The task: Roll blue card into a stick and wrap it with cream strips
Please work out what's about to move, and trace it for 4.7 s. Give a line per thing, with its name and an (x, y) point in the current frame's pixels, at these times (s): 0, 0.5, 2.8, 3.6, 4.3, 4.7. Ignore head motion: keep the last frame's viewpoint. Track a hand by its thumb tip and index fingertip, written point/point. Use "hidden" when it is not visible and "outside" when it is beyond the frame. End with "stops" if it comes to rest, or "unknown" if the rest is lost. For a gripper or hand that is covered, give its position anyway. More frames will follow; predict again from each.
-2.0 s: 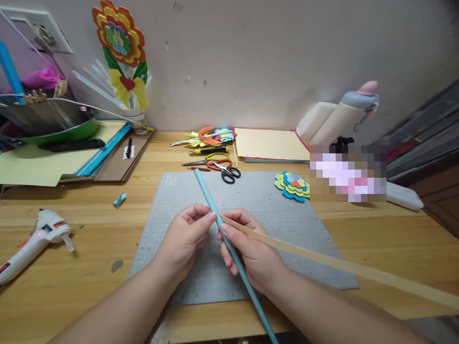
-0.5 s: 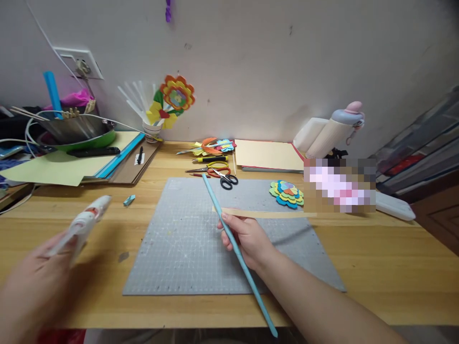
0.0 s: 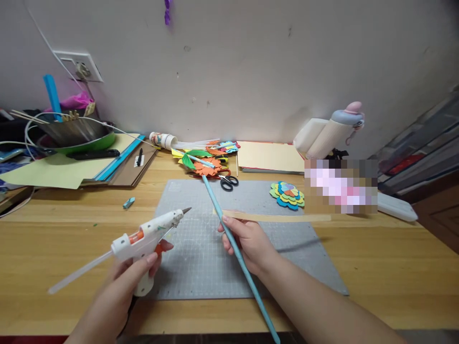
rolled blue card stick: (240, 260) (237, 260) (239, 253) (250, 233) (247, 239) (238, 245)
cream paper strip: (274, 218) (266, 221) (262, 216) (278, 208) (269, 212) (262, 216)
white hot glue gun: (146, 241) (163, 252) hidden hidden (90, 234) (90, 234)
orange paper flower with green leaves: (196, 161) (196, 161) (196, 161) (208, 155) (203, 193) (203, 193)
left hand: (158, 245)/(165, 244) (166, 256)/(174, 257) (150, 198)/(146, 184) (201, 154)/(204, 159) (219, 200)/(221, 202) (222, 211)/(218, 211)
right hand: (222, 215)/(220, 220) (219, 221)/(218, 230) (225, 211)/(223, 225) (243, 195)/(238, 208) (236, 205)/(230, 221) (228, 215)/(222, 234)

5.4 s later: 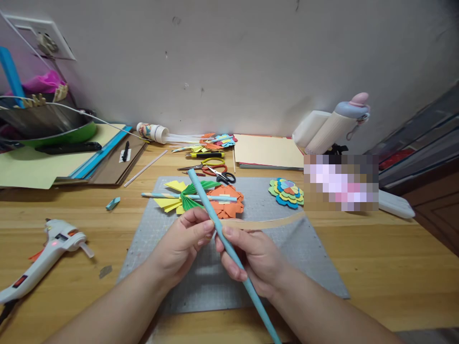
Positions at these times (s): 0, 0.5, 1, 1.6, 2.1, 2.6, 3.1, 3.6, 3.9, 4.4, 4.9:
cream paper strip: (264, 226) (266, 227) (274, 225) (277, 227) (267, 224) (285, 235) (325, 249) (324, 270) (291, 229) (296, 233) (313, 242)
left hand: (213, 223)/(212, 221) (214, 225)/(205, 227) (216, 223)/(207, 226) (202, 223)/(206, 222) (201, 227)/(211, 219) (214, 224)/(208, 228) (212, 226)/(210, 229) (214, 224)/(208, 229) (208, 227)/(210, 225) (199, 238)/(219, 223) (200, 237)/(218, 224)
right hand: (224, 226)/(219, 250) (222, 229)/(218, 253) (225, 226)/(220, 252) (226, 222)/(220, 244) (228, 222)/(222, 243) (223, 231)/(220, 232) (223, 233)/(220, 230) (222, 230)/(221, 232) (228, 224)/(223, 248) (229, 226)/(225, 228) (229, 227)/(227, 227)

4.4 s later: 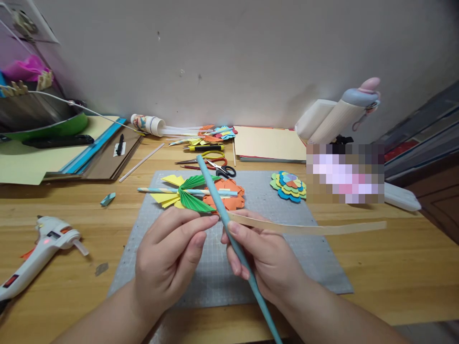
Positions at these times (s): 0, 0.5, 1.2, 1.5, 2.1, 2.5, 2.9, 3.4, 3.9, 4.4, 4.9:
rolled blue card stick: (239, 249) (239, 250) (239, 250) (238, 250) (238, 249) (238, 248) (240, 247) (246, 245) (267, 245) (260, 247) (253, 245)
cream paper strip: (303, 230) (323, 239) (325, 240) (330, 244) (337, 278) (336, 246) (293, 225) (294, 221) (333, 219) (302, 214) (297, 214)
left hand: (196, 236)/(218, 220) (198, 235)/(217, 221) (198, 236)/(218, 221) (198, 236)/(218, 221) (200, 240)/(220, 223) (192, 242)/(212, 229) (208, 232)/(203, 244) (208, 223)/(202, 228) (231, 314)/(232, 313) (155, 191)/(202, 205) (192, 209)/(226, 220)
right hand: (229, 223)/(225, 225) (230, 224)/(227, 224) (229, 224)/(226, 224) (229, 225)/(226, 225) (229, 227)/(225, 224) (232, 222)/(229, 224) (233, 218)/(228, 224) (238, 211)/(231, 231) (264, 184)/(259, 190) (249, 194)/(243, 203) (245, 224)/(234, 220)

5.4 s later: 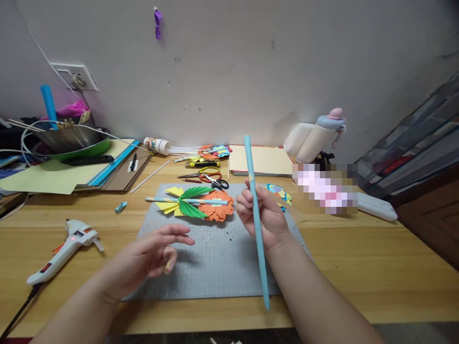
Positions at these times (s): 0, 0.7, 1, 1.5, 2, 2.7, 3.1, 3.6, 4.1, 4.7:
rolled blue card stick: (257, 223) (250, 223) (255, 221) (248, 223) (248, 215) (245, 207) (244, 203) (243, 206) (246, 214) (254, 211)
cream paper strip: (273, 195) (310, 211) (303, 208) (287, 205) (282, 203) (277, 203) (275, 201) (275, 202) (283, 205) (308, 216)
orange paper flower with green leaves: (191, 202) (194, 201) (191, 223) (198, 237) stops
blue and red paper flower with orange leaves: (205, 152) (205, 152) (205, 152) (205, 152) (205, 152) (205, 152) (205, 150) (209, 153) (214, 131) (186, 219)
yellow and black utility knife: (203, 164) (203, 164) (203, 164) (203, 164) (207, 158) (211, 193) stops
left hand: (176, 234)/(187, 232) (198, 216)/(206, 203) (202, 236)/(212, 221) (205, 167)/(202, 163) (205, 162)/(203, 162) (179, 154)/(180, 140) (204, 153)/(207, 147) (218, 149)/(215, 146) (224, 123)/(224, 123) (192, 191)/(194, 192)
right hand: (252, 188)/(244, 187) (246, 188)/(245, 189) (252, 184)/(251, 185) (247, 185)/(246, 187) (248, 185)/(246, 187) (245, 187)/(243, 191) (245, 188)/(241, 195) (245, 187)/(241, 193) (247, 186)/(244, 190) (259, 182)/(257, 186)

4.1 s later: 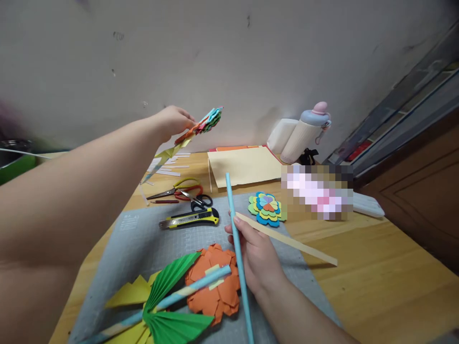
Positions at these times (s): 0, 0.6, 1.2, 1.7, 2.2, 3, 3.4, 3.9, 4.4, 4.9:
rolled blue card stick: (239, 258) (250, 256) (240, 253) (238, 249) (237, 246) (235, 240) (233, 237) (230, 236) stops
cream paper strip: (286, 240) (328, 267) (298, 249) (292, 246) (287, 243) (281, 238) (277, 234) (274, 233) stops
blue and red paper flower with orange leaves: (185, 140) (158, 266) (154, 264) stops
printed paper cup: (111, 157) (111, 157) (111, 157) (111, 157) (111, 157) (111, 157) (111, 157) (111, 157) (111, 157) (87, 153)
bunch of white glue sticks: (169, 166) (169, 166) (169, 166) (169, 166) (169, 166) (161, 163) (167, 160) (163, 161) (156, 165) (133, 160)
single white glue stick: (108, 201) (108, 201) (128, 200) (142, 199) (167, 190) hidden hidden hidden hidden hidden
left hand: (197, 128)/(197, 127) (161, 230)/(165, 226) unknown
right hand: (236, 215)/(232, 218) (252, 213)/(250, 214) (239, 217)/(237, 218) (236, 219)/(234, 219) (236, 219)/(233, 225) (234, 220)/(230, 226) (234, 217)/(230, 230) (232, 219)/(227, 227) stops

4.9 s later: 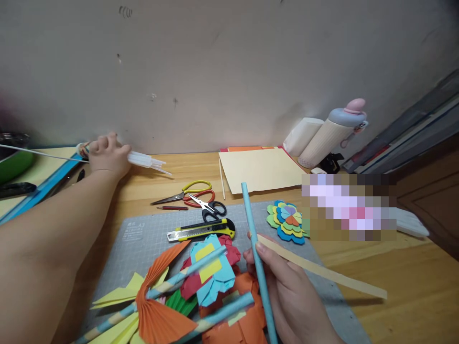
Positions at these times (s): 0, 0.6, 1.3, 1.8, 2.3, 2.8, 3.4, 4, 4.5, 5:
rolled blue card stick: (258, 263) (260, 266) (265, 283) (269, 285) (267, 280) (265, 278) (265, 281) (266, 280) (267, 283) (268, 292)
cream paper strip: (321, 270) (322, 272) (335, 280) (344, 284) (337, 277) (330, 275) (334, 280) (333, 277) (335, 280) (339, 281)
printed paper cup: (87, 149) (114, 147) (158, 161) (160, 157) (161, 153) (163, 149) stops
bunch of white glue sticks: (138, 160) (119, 123) (127, 112) (134, 112) (142, 113) (151, 113) stops
single white glue stick: (161, 171) (161, 171) (161, 171) (161, 171) (161, 171) (206, 177) (86, 95) (149, 100) hidden hidden
left hand: (128, 156)/(126, 154) (119, 139)/(106, 133) (153, 136)/(149, 134) unknown
right hand: (259, 241)/(254, 254) (260, 242)/(254, 254) (261, 244)/(254, 246) (265, 246)/(258, 251) (263, 244)/(255, 250) (262, 243)/(256, 253) (262, 246)/(256, 259) (263, 245)/(261, 266) (264, 246)/(257, 256) (262, 246)/(258, 260)

